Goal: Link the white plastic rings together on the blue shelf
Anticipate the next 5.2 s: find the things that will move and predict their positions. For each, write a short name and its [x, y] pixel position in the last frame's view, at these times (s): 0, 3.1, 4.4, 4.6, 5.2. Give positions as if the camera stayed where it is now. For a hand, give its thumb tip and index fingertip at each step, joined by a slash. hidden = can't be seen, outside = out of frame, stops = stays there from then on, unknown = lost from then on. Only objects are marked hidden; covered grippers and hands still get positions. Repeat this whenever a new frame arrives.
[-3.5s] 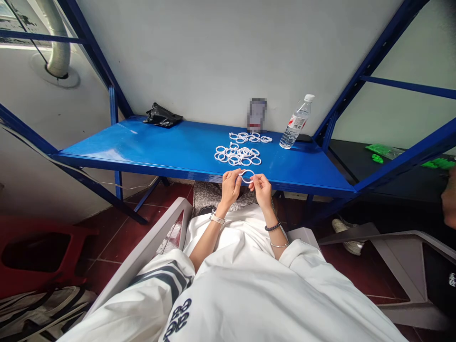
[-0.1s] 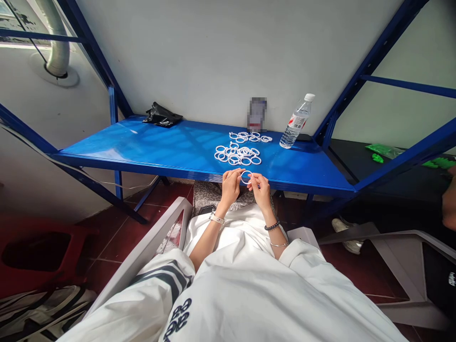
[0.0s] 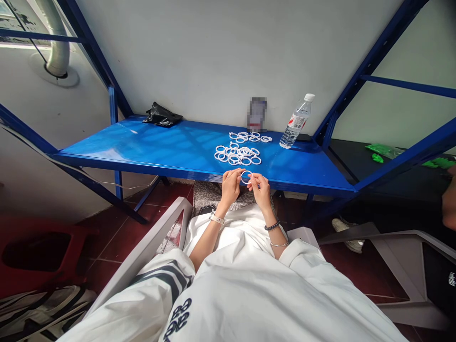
white plastic ring: [247, 177] [249, 162] [250, 163] [247, 163] [245, 162]
left hand: [238, 175]/[245, 176] [232, 177]/[242, 181] [247, 168]/[244, 170] [246, 169]/[242, 168] [246, 166]/[240, 167]
right hand: [251, 176]/[247, 177] [245, 162]/[248, 166] [247, 153]/[245, 161] stops

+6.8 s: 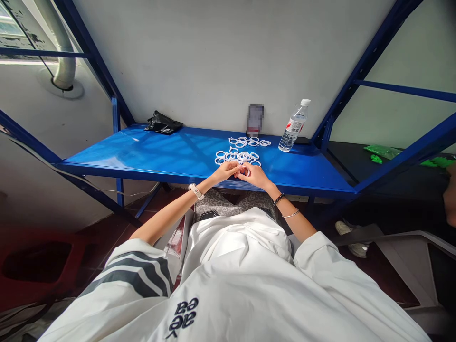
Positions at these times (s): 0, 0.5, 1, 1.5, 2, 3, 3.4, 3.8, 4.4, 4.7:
white plastic ring: [243, 170] [243, 172] [242, 173] [243, 175] [245, 176] [245, 178] [243, 182] [245, 185] [244, 199] [246, 197]
left hand: [244, 167]/[240, 174] [244, 167]/[242, 174] [245, 168]/[244, 172] [244, 170]/[244, 171] [244, 171]/[238, 172] [247, 176]/[238, 176] [243, 178]/[236, 181] [244, 180]/[237, 186] [243, 193]/[236, 202] [244, 195]/[237, 199]
right hand: [236, 175]/[242, 174] [236, 176]/[240, 175] [243, 186]/[242, 175] [243, 185]/[242, 177] [243, 185]/[242, 178] [247, 184]/[244, 182] [247, 185]/[242, 184] [249, 184]/[244, 187] [244, 185]/[247, 198] [247, 184]/[251, 199]

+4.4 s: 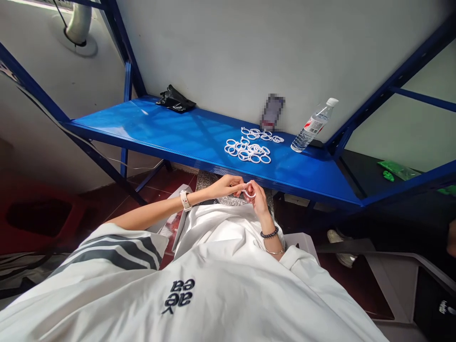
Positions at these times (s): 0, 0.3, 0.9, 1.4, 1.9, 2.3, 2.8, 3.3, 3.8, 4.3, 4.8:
white plastic ring: [249, 192] [252, 190] [249, 190] [252, 180] [266, 168] [275, 180] [269, 168] [261, 166] [258, 162] [257, 161] [256, 159]
left hand: [250, 186]/[240, 194] [251, 188]/[242, 190] [244, 184]/[235, 189] [257, 171]/[252, 177] [264, 159]/[265, 164] [247, 205]/[246, 201] [239, 200]/[241, 200] [257, 188]/[254, 185] [256, 155]/[249, 170] [258, 157]/[246, 166] [257, 156]/[245, 162]
right hand: [251, 178]/[251, 192] [255, 178]/[255, 193] [251, 176]/[253, 194] [261, 177]/[254, 186] [270, 169]/[263, 174] [272, 167]/[267, 174] [266, 156]/[262, 164] [252, 155]/[255, 162] [257, 153]/[255, 163] [259, 152]/[256, 166] [261, 154]/[260, 169]

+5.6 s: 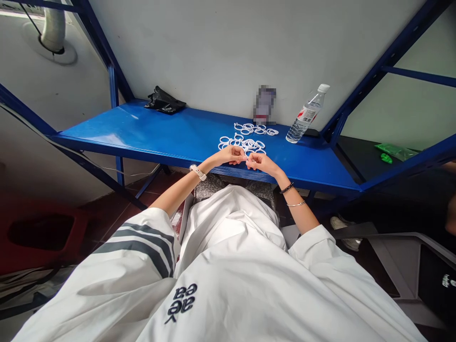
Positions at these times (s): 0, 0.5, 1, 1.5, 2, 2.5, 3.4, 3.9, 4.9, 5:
right hand: [243, 164]/[251, 166] [243, 165]/[251, 165] [243, 165]/[246, 159] [242, 162]/[247, 163] [245, 153]/[250, 165] [248, 155]/[248, 163] [247, 160]/[246, 167] stops

